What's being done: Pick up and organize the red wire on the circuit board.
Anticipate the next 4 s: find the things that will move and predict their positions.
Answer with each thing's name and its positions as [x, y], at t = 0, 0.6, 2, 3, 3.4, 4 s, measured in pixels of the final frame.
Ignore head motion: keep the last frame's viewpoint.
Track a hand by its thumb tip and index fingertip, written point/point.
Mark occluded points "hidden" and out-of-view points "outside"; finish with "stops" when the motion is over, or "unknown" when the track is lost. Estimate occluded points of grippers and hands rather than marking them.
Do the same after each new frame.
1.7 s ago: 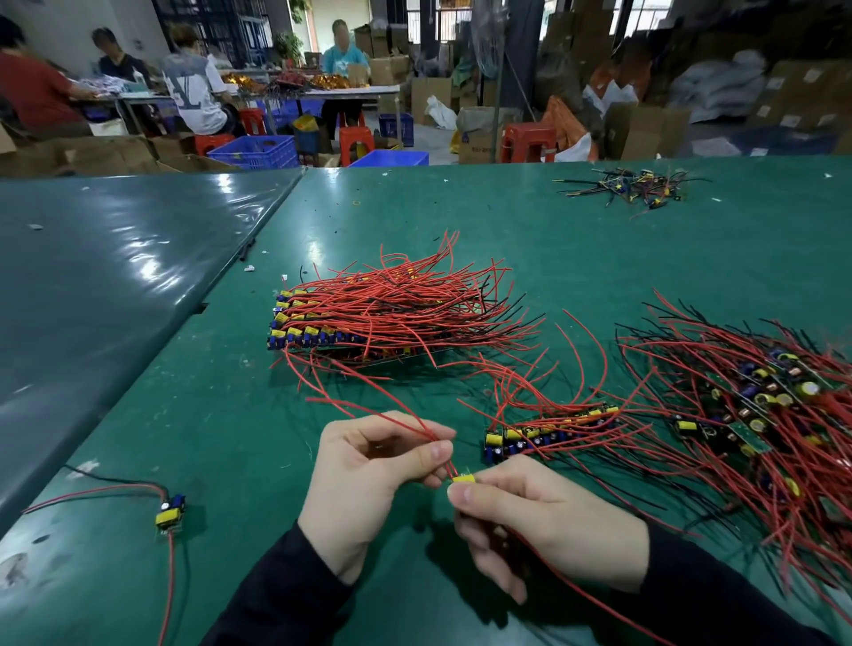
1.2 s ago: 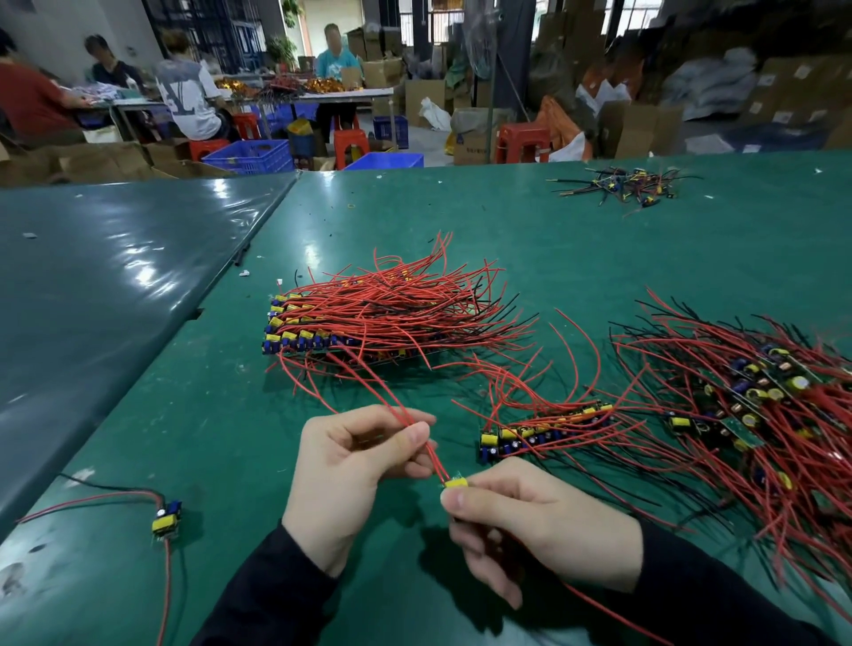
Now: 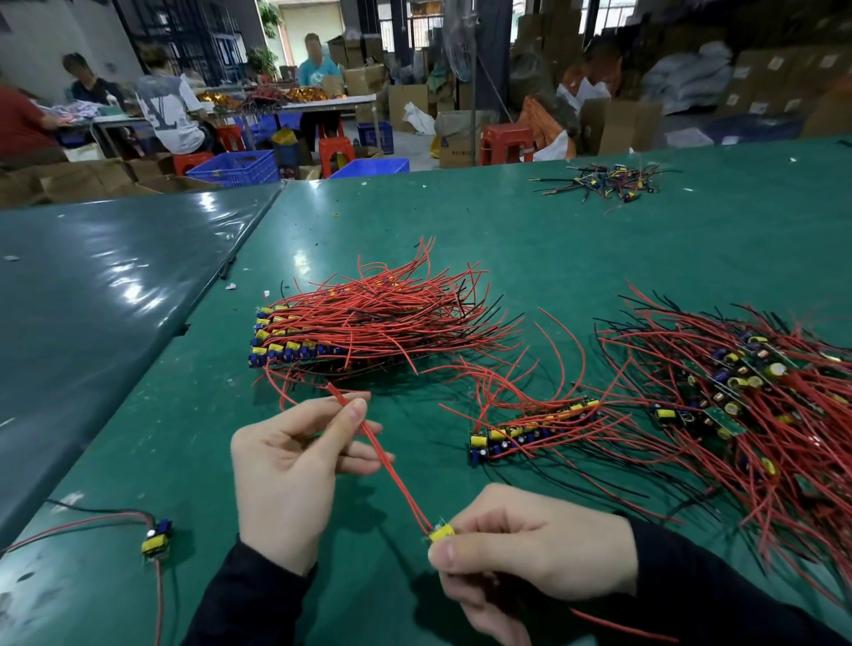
small circuit board with red wires: [442, 533] [446, 491] [503, 433] [444, 478] [473, 487] [456, 501]
left hand: [359, 404]/[367, 405] [336, 388]/[335, 354] [490, 444]/[497, 458] [430, 442]/[448, 440] [436, 435]/[454, 449] [419, 436]/[433, 439]
right hand: [419, 541]/[468, 582] [422, 493]/[432, 559] [457, 446]/[478, 429] [426, 493]/[429, 510] [435, 464]/[451, 507] [447, 507]/[470, 540]

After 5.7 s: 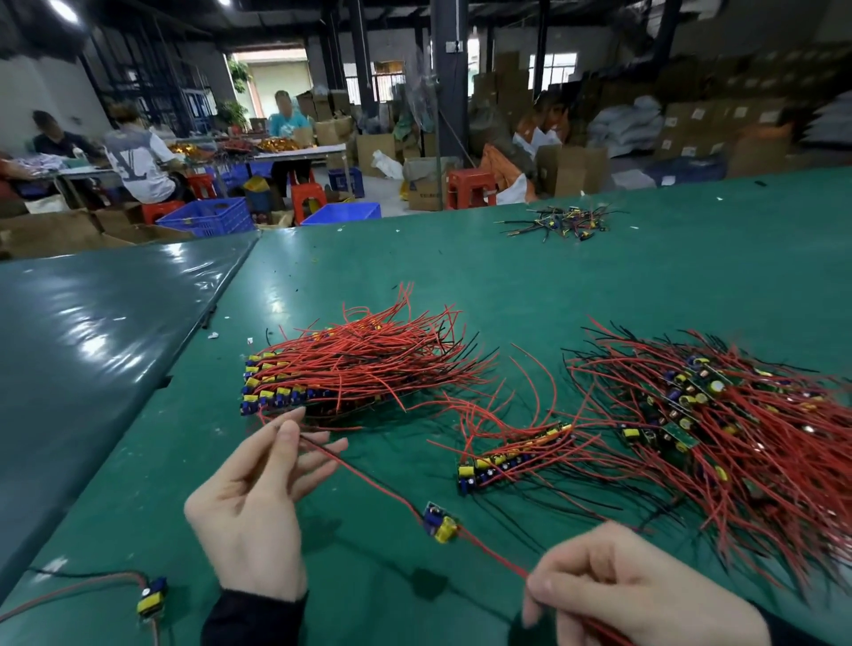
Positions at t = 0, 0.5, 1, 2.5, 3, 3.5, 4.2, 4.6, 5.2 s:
small circuit board with red wires: [441, 523] hidden hidden [699, 362] stops
small circuit board with red wires: [466, 477] [466, 477] [470, 474] [449, 485] [444, 487] [444, 479] [438, 497] [438, 515] [477, 414]
left hand: [291, 426]/[304, 410] [400, 462]/[415, 468] [470, 474]/[466, 455] [451, 495]/[444, 477] [455, 466]/[457, 466] [440, 459]/[439, 445] [415, 449]/[418, 442] [393, 431]/[401, 418] [481, 455]/[485, 465]

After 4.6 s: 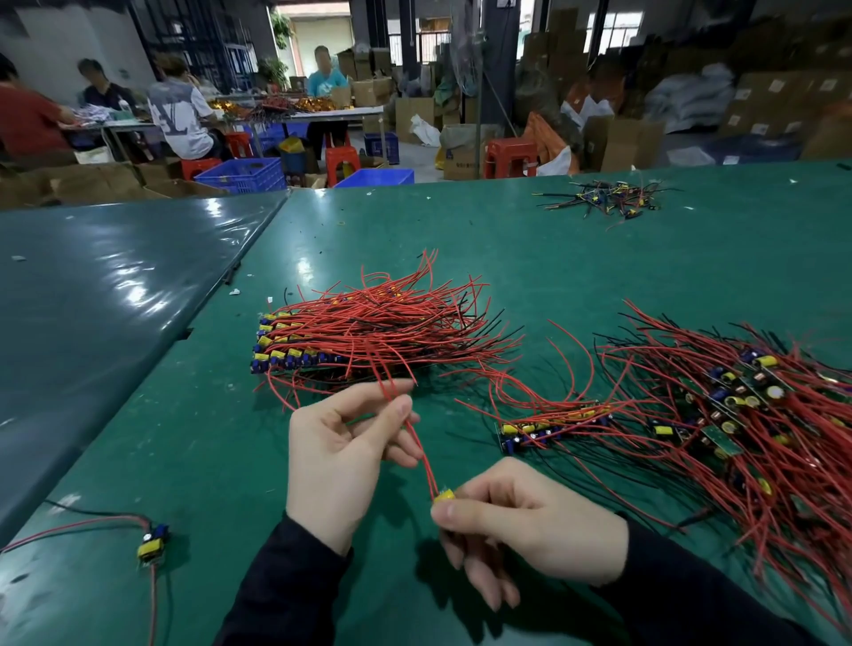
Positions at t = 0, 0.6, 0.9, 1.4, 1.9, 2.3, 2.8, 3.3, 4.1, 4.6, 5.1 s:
small circuit board with red wires: [445, 497] [497, 394] [498, 401] [528, 397] [496, 433] [465, 447] [479, 462] [481, 461] [464, 496] [511, 425] [509, 426]
left hand: [404, 403]/[414, 390] [498, 439]/[501, 449] [479, 436]/[497, 442] [497, 437]/[466, 481] [470, 424]/[480, 441] [438, 415]/[453, 421] [457, 434]/[465, 445] [438, 422]/[448, 426] [370, 390]/[379, 385] [513, 471]/[508, 500] [515, 504]/[534, 514]
right hand: [422, 504]/[451, 562] [492, 406]/[450, 417] [481, 422]/[454, 418] [489, 410]/[490, 381] [466, 449]/[465, 408] [498, 429]/[449, 437] [452, 471]/[458, 468] [453, 466]/[460, 472] [434, 508]/[450, 511] [504, 401]/[501, 400] [501, 398]/[503, 399]

